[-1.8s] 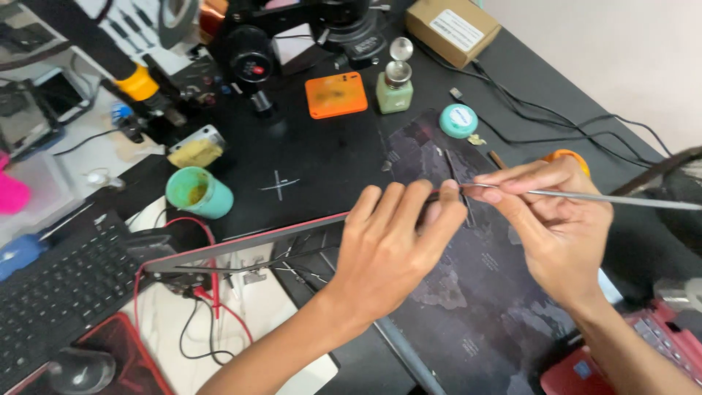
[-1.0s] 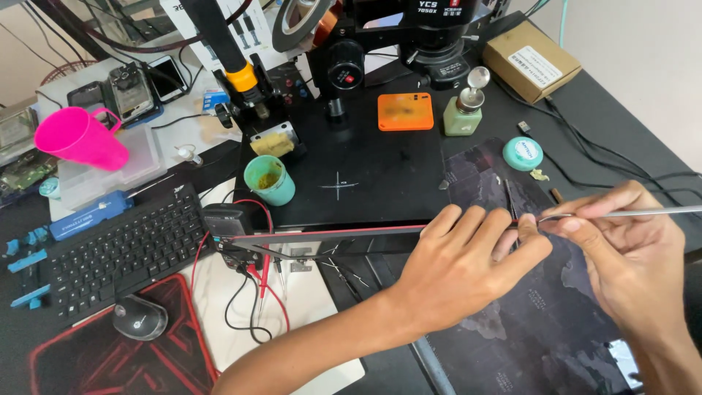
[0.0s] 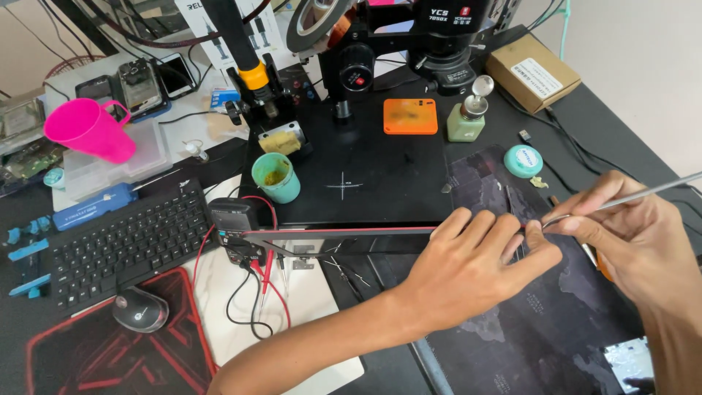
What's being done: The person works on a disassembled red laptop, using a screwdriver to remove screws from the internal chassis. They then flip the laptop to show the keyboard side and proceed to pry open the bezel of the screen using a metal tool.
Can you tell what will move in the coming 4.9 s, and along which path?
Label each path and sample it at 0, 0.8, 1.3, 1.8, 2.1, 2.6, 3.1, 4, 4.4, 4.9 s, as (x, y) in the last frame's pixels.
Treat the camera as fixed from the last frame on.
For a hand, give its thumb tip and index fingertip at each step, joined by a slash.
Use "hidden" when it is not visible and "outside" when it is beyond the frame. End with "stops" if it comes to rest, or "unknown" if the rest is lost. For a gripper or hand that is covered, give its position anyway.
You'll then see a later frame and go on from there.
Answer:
metal pry tool: (642, 194) (635, 268) (642, 206) (632, 201) (620, 204) (578, 208) (573, 213) (555, 216) (551, 215) (519, 212)
left hand: (516, 242)/(530, 242) (507, 236)/(532, 236) (505, 236)/(525, 219) (434, 247)/(464, 220) (429, 250)/(451, 225) (441, 249)/(461, 230) (414, 239)/(427, 225) (408, 245)/(412, 238) (381, 250)/(391, 233) (383, 252)/(389, 230)
right hand: (564, 219)/(579, 216) (563, 230)/(572, 233) (571, 207)/(587, 204) (569, 205)/(580, 198) (543, 207)/(552, 201) (508, 214)/(507, 208) (503, 219)/(504, 210) (472, 229)/(469, 219) (475, 230)/(472, 220) (437, 226)/(434, 220)

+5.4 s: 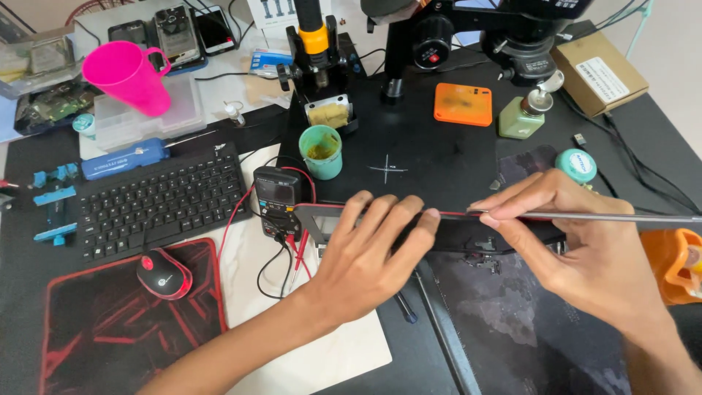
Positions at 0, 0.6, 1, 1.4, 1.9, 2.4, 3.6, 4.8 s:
red laptop screen assembly: (444, 228) (456, 231) (454, 230) (456, 230) (463, 235) (460, 234) (445, 232) (442, 230)
metal pry tool: (592, 217) (586, 224) (560, 218) (615, 240) (634, 231) (595, 196) (460, 185) (432, 144)
left hand: (417, 240)/(428, 211) (408, 233)/(405, 211) (410, 232)/(404, 212) (409, 233)/(410, 210) (408, 232)/(404, 215) (412, 235)/(409, 219) (349, 238)/(336, 212) (332, 235)/(332, 215)
right hand: (497, 223)/(495, 215) (481, 225)/(485, 219) (451, 223)/(455, 215) (508, 232)/(512, 224) (505, 231)/(507, 221) (461, 225)/(465, 219) (358, 217)/(363, 208) (334, 208)/(341, 203)

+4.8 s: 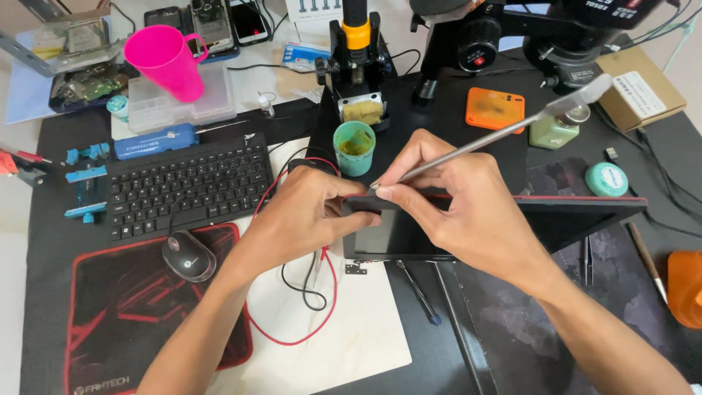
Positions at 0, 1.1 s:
metal pry tool: (491, 137) (645, 205)
left hand: (371, 221)/(371, 202) (386, 227)/(378, 206)
right hand: (384, 192)/(390, 188) (543, 185)/(560, 168)

